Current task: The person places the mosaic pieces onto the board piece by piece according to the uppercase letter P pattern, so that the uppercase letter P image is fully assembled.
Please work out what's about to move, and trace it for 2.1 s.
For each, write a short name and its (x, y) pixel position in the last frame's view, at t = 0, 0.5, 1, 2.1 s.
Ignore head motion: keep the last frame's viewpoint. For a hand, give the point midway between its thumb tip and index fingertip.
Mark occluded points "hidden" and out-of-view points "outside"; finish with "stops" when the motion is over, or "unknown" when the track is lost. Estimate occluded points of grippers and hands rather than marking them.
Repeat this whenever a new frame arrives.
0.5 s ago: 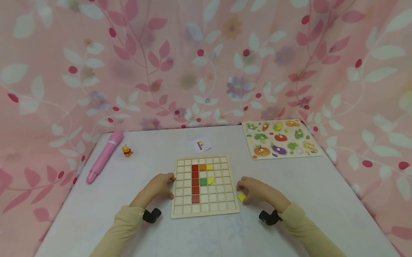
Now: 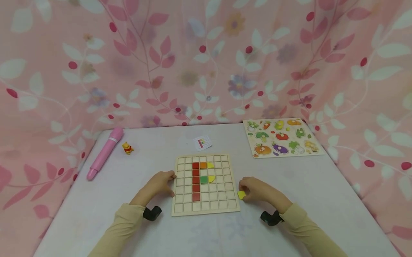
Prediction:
yellow mosaic piece: (242, 194) (240, 190) (231, 179) (213, 172)
right hand: (241, 197) (238, 192) (228, 181) (211, 174)

